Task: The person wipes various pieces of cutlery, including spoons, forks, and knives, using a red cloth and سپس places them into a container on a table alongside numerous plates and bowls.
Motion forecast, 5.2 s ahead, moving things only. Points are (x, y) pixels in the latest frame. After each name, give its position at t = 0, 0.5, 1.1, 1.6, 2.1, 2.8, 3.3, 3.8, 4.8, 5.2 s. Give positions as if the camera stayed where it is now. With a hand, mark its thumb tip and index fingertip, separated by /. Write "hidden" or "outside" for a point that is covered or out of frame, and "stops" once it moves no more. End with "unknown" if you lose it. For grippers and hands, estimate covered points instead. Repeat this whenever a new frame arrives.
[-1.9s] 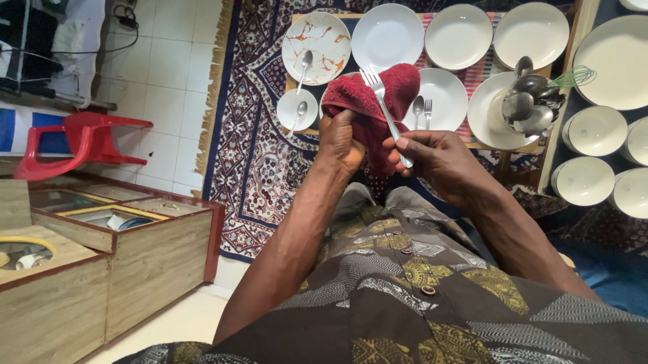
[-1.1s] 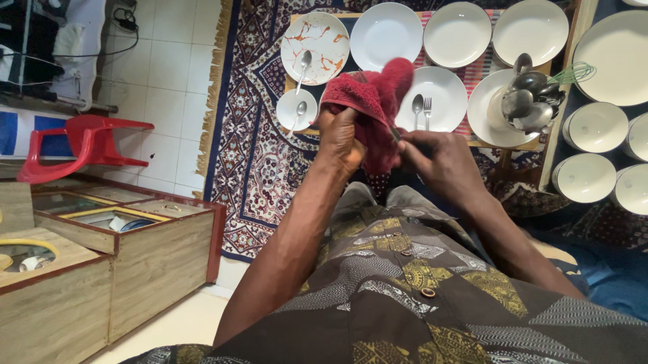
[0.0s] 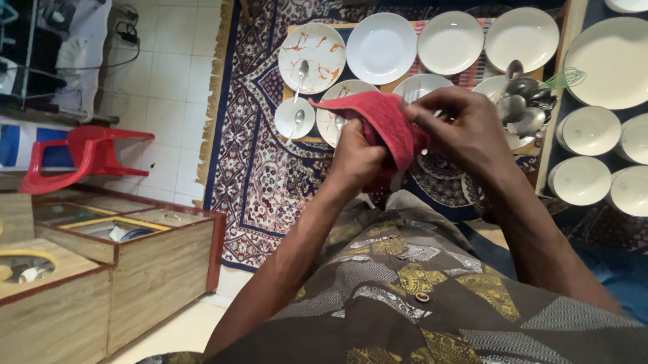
red cloth: (379, 123) (371, 149) (276, 136) (217, 113) (217, 106) (185, 40) (237, 54) stops
silver fork: (405, 121) (398, 84) (312, 56) (307, 78) (305, 81) (309, 83) (310, 83) (311, 83) stops
left hand: (391, 142)/(391, 120) (368, 146)/(367, 129) (268, 135)/(271, 127) (211, 123)/(220, 114) (207, 114)/(217, 107) (166, 23)/(178, 25) (220, 35)/(224, 36) (233, 45)/(233, 45) (233, 50)/(234, 51) (232, 51)/(231, 52)
right hand: (417, 110)/(420, 112) (424, 56)/(411, 56) (302, 55)/(302, 59) (297, 78)/(303, 81) (295, 82)/(301, 83) (304, 82)/(305, 83) (305, 82)/(306, 83) (307, 83)/(308, 84) (311, 89)/(317, 88) (311, 89)/(316, 88)

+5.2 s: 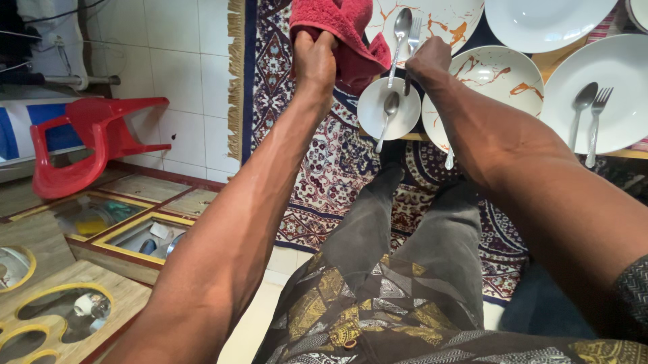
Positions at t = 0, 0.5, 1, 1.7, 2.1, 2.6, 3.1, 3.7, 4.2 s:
red cloth: (342, 35) (335, 36) (295, 80) (531, 272) outside outside outside outside outside
left hand: (331, 38)/(329, 40) (327, 41)/(325, 42) (292, 96)/(288, 101) (532, 255)/(505, 231) outside outside outside outside outside
right hand: (412, 63)/(418, 61) (415, 70)/(418, 70) (420, 138)/(419, 140) (595, 302)/(614, 259) outside outside outside outside outside

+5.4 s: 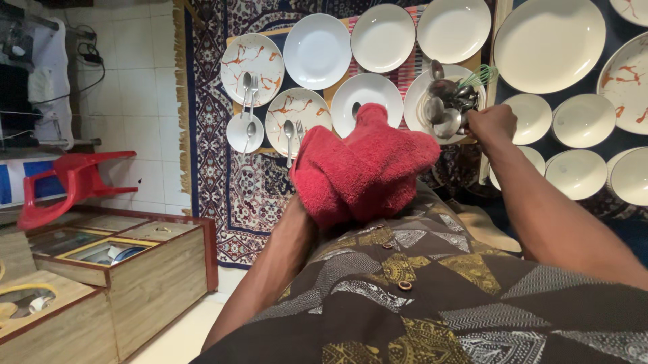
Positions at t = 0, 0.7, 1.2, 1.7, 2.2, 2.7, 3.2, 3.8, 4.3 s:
red cloth: (362, 165) (358, 158) (339, 155) (349, 156) (332, 130) (332, 128) (330, 136) (332, 131) (318, 130)
silver spoon: hidden (487, 111) (459, 84) (376, 116) (338, 84) (324, 76) (325, 92) (329, 92) (339, 88)
left hand: (359, 169)/(361, 165) (369, 151)/(369, 145) (379, 155)/(384, 150) (368, 144)/(373, 136) (376, 131)/(370, 118) (355, 114)/(355, 108) (355, 134)/(356, 127) (355, 136)/(357, 128) (360, 106)/(370, 114)
right hand: (470, 115)/(473, 123) (502, 112)/(512, 111) (524, 61)/(516, 61) (388, 52)/(390, 58) (374, 106)/(377, 126) (363, 113)/(361, 139) (353, 132)/(363, 162) (356, 138)/(359, 165) (375, 102)/(370, 125)

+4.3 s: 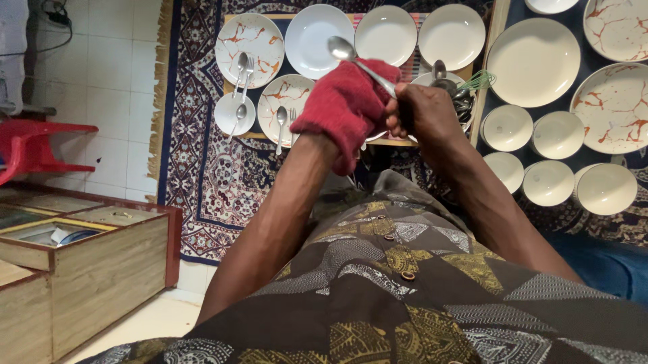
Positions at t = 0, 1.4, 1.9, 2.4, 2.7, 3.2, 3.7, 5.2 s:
red cloth: (346, 106) (351, 112) (333, 103) (325, 78) (328, 86) (319, 75) (321, 97) (346, 95)
silver spoon: (367, 70) (343, 55) (335, 65) (323, 87) (329, 86) (331, 78) (326, 83) (335, 62)
left hand: (393, 85)/(400, 95) (338, 87)/(329, 85) (291, 73)/(313, 64) (311, 67)/(305, 53) (306, 53)/(298, 43) (315, 54)/(305, 36) (296, 64)/(317, 56) (335, 88)/(346, 74)
right hand: (400, 88)/(392, 110) (372, 83)/(358, 103) (369, 100)/(370, 127) (358, 133)/(353, 150) (365, 131)/(366, 156) (368, 126)/(371, 155) (368, 128)/(366, 153) (373, 113)/(363, 129)

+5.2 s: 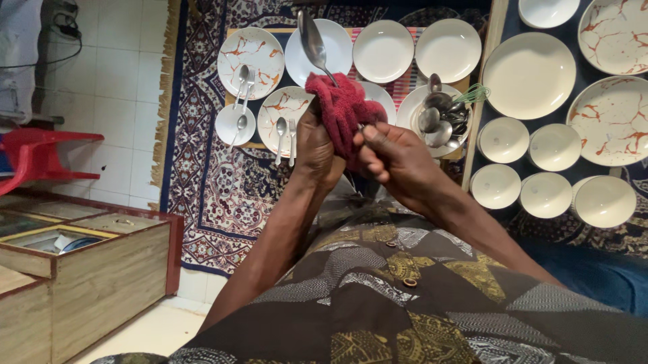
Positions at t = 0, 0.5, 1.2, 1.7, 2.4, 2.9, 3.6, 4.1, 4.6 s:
red cloth: (342, 109) (358, 115) (344, 92) (359, 120) (367, 150) (348, 166) (278, 190) (197, 115) (188, 110)
silver spoon: (332, 78) (347, 84) (350, 111) (360, 89) (381, 98) (368, 94) (289, 100) (297, 92) (297, 92)
left hand: (332, 103)/(342, 89) (352, 101)/(356, 96) (335, 79)/(335, 67) (351, 105)/(357, 98) (365, 146)/(375, 144) (344, 161)/(356, 160) (284, 191)/(285, 199) (186, 102)/(200, 97) (180, 107)/(193, 101)
right hand: (369, 128)/(359, 143) (369, 140)/(375, 155) (361, 169)/(373, 186) (359, 139)/(366, 161) (374, 96)/(376, 104) (344, 120)/(347, 131) (275, 112)/(276, 112) (288, 96)/(289, 96) (287, 94)/(290, 94)

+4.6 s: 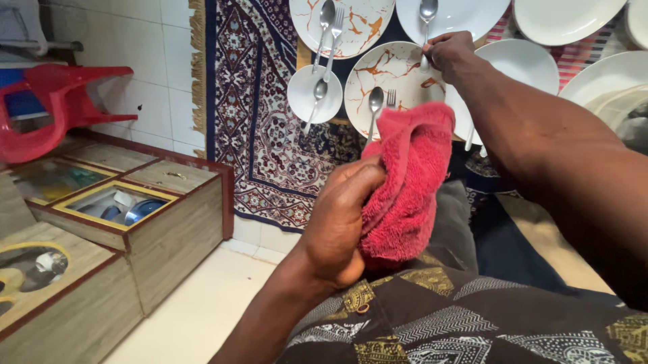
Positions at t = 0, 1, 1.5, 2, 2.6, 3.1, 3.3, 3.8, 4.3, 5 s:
red cloth: (406, 182) (403, 198) (458, 267) outside (605, 288) outside outside outside outside outside
silver spoon: (426, 32) (424, 19) stops
left hand: (386, 169)/(419, 166) (389, 181)/(417, 181) (448, 233)/(479, 247) outside (606, 263)/(635, 265) (601, 304)/outside (642, 329)/outside outside (644, 290)/outside (632, 297)/outside
right hand: (422, 43)/(426, 43) (432, 63)/(433, 65) (457, 161)/(443, 166) outside/(567, 266) outside outside outside outside outside outside

